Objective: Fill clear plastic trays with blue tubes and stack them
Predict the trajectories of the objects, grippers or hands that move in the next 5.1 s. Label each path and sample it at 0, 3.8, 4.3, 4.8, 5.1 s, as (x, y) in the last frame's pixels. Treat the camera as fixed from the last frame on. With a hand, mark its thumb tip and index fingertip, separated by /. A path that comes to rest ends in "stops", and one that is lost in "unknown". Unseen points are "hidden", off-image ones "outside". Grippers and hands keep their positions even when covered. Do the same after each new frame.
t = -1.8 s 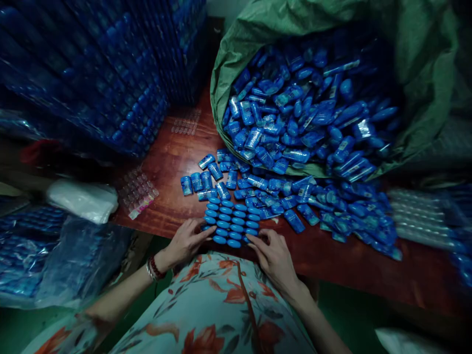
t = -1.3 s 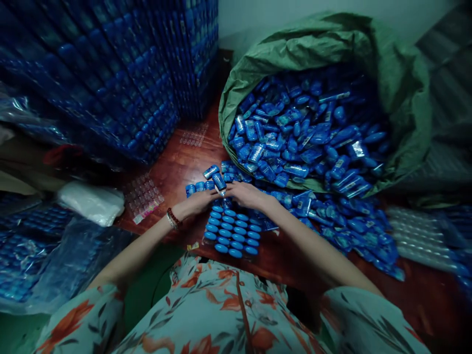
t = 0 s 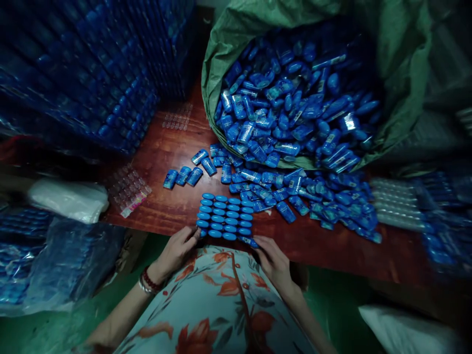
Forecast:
clear plastic tray: (177, 116) (173, 116) (195, 189) (219, 208) (206, 216)
left hand: (197, 239)/(205, 231) (186, 129)/(183, 125) (201, 201)/(202, 196) (217, 212)/(220, 209) (209, 214)/(210, 214)

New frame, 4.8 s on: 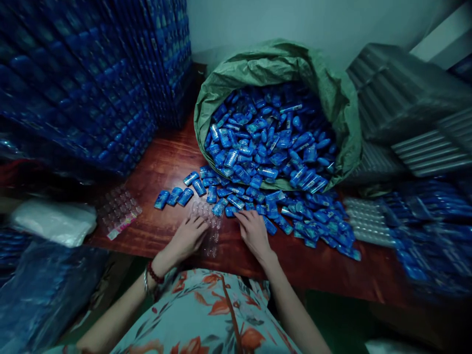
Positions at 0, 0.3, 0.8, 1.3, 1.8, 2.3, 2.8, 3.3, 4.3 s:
clear plastic tray: (204, 228) (193, 235) (218, 228) stops
blue tube: (219, 207) (219, 207) (221, 207) (225, 204) (226, 196) (214, 217) (216, 226) (216, 222) (216, 208)
blue tube: hidden hidden (236, 207) (243, 216) (242, 220) (237, 227) (226, 230) (226, 225) (226, 214)
left hand: (205, 233)/(208, 229) (197, 235)/(198, 235) (215, 219)/(222, 210) (223, 213)/(227, 201) (219, 203)/(224, 198) (206, 220)/(211, 215) (201, 235)/(217, 230) (203, 233)/(219, 227) (209, 199)/(213, 192)
right hand: (241, 221)/(233, 212) (236, 216)/(227, 204) (236, 211)/(231, 200) (241, 224)/(243, 212) (245, 221)/(243, 221) (239, 236)/(238, 223) (239, 243)/(224, 230) (229, 238)/(219, 227) (254, 226)/(242, 217)

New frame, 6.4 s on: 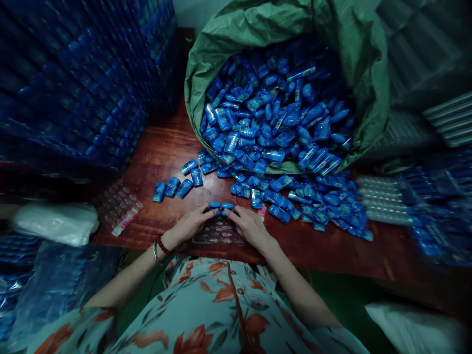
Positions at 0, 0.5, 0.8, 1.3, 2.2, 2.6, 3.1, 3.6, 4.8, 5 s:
clear plastic tray: (219, 227) (219, 227) (219, 227) (219, 227) (219, 227) (219, 227) (219, 227) (219, 227) (219, 213) (220, 212)
blue tube: (184, 188) (184, 186) (184, 194) (209, 224) (215, 207) stops
blue tube: (240, 191) (235, 192) (249, 201) (228, 224) (224, 213) stops
blue tube: (172, 187) (172, 187) (172, 187) (172, 187) (170, 183) (182, 211) (211, 226) (209, 222) (212, 215) (213, 213)
blue tube: hidden hidden hidden (258, 201) (255, 200) (255, 230) (229, 227) (228, 224) (224, 219) (224, 217)
left hand: (209, 217)/(222, 212) (187, 187)/(181, 179) (188, 198)/(187, 192) (205, 225)/(213, 218) (175, 185)/(169, 179) (184, 213)/(181, 206) (203, 229)/(212, 224) (202, 227)/(212, 222) (207, 221)/(214, 213) (205, 220)/(215, 214)
right hand: (235, 218)/(222, 211) (240, 194)/(235, 186) (245, 206)/(243, 197) (237, 227)/(227, 220) (253, 202)/(260, 202) (257, 232)/(257, 224) (231, 232)/(223, 227) (234, 231)/(221, 220) (230, 227)/(220, 216) (229, 226)/(216, 216)

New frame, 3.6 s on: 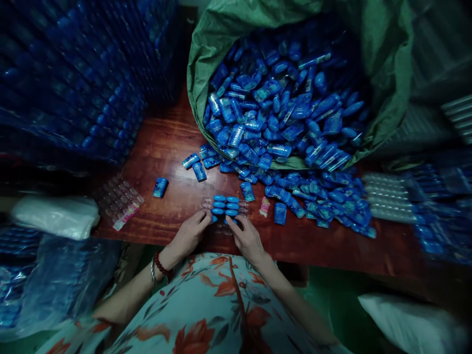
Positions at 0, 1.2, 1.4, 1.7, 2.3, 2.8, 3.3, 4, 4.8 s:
blue tube: (212, 218) (215, 211) stops
blue tube: (160, 187) (160, 187) (160, 187) (160, 187) (169, 202) (214, 219) (215, 218) (215, 213) (215, 213)
blue tube: (248, 192) (248, 192) (248, 192) (248, 192) (264, 207) (229, 224) (230, 219) stops
blue tube: (199, 171) (199, 171) (199, 171) (199, 171) (199, 171) (199, 171) (199, 171) (199, 168) (186, 207)
blue tube: (280, 213) (280, 213) (280, 213) (280, 213) (280, 213) (280, 213) (280, 213) (282, 212) (256, 227)
left hand: (205, 223)/(215, 218) (210, 217)/(217, 209) (208, 216)/(218, 209) (192, 202)/(192, 192) (174, 202)/(172, 198) (209, 222)/(219, 217) (208, 223)/(220, 215) (202, 169)/(195, 158) (185, 209)/(185, 196)
right hand: (237, 227)/(224, 216) (233, 223)/(223, 212) (231, 222)/(219, 212) (249, 202)/(249, 190) (259, 210)/(262, 201) (238, 228)/(229, 223) (232, 224)/(223, 221) (279, 216)/(281, 212) (260, 230)/(258, 217)

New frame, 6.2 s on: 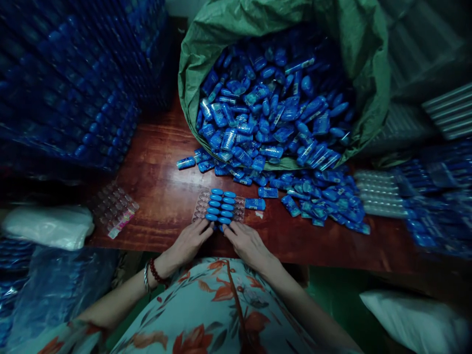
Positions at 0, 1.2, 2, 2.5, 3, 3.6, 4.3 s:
blue tube: (186, 163) (188, 168) (184, 191) (182, 192) (174, 196) (195, 187) (196, 190)
blue tube: hidden hidden hidden hidden (193, 160) (257, 196) (242, 194)
left hand: (208, 233)/(219, 226) (190, 172)/(188, 163) (189, 194)/(185, 186) (188, 194)/(185, 187) (173, 194)/(172, 189) (192, 184)/(193, 181) (192, 196)/(194, 187)
right hand: (230, 233)/(221, 228) (269, 198)/(261, 186) (238, 182)/(237, 173) (233, 181)/(224, 175) (201, 172)/(191, 169) (257, 198)/(264, 192) (247, 197)/(241, 189)

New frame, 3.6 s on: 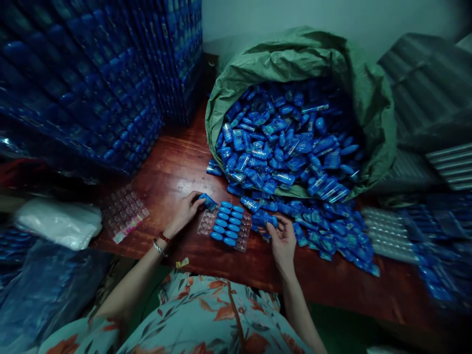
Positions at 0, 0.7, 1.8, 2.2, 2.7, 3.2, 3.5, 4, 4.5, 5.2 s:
blue tube: (268, 220) (253, 215) (246, 213) (246, 214) (248, 219) stops
blue tube: hidden hidden hidden hidden (233, 191) (204, 187) (188, 215) (208, 214) stops
blue tube: hidden hidden hidden hidden (252, 204) (274, 223) (254, 226) (244, 227) stops
blue tube: hidden hidden hidden hidden hidden hidden hidden hidden (263, 230) (229, 224)
left hand: (204, 199)/(204, 195) (201, 210)/(204, 201) (205, 210)/(213, 206) (209, 207)/(215, 209) (230, 195)/(234, 191) (203, 188)/(206, 185) (186, 217)/(185, 214) (205, 220)/(213, 218) (209, 224)/(219, 213) (265, 261)/(281, 251)
right hand: (268, 222)/(274, 217) (256, 219)/(251, 210) (254, 220)/(240, 207) (253, 220)/(239, 208) (253, 204)/(259, 201) (277, 228)/(277, 219) (258, 230)/(255, 226) (250, 231)/(239, 225) (281, 222)/(273, 216) (291, 231)/(289, 226)

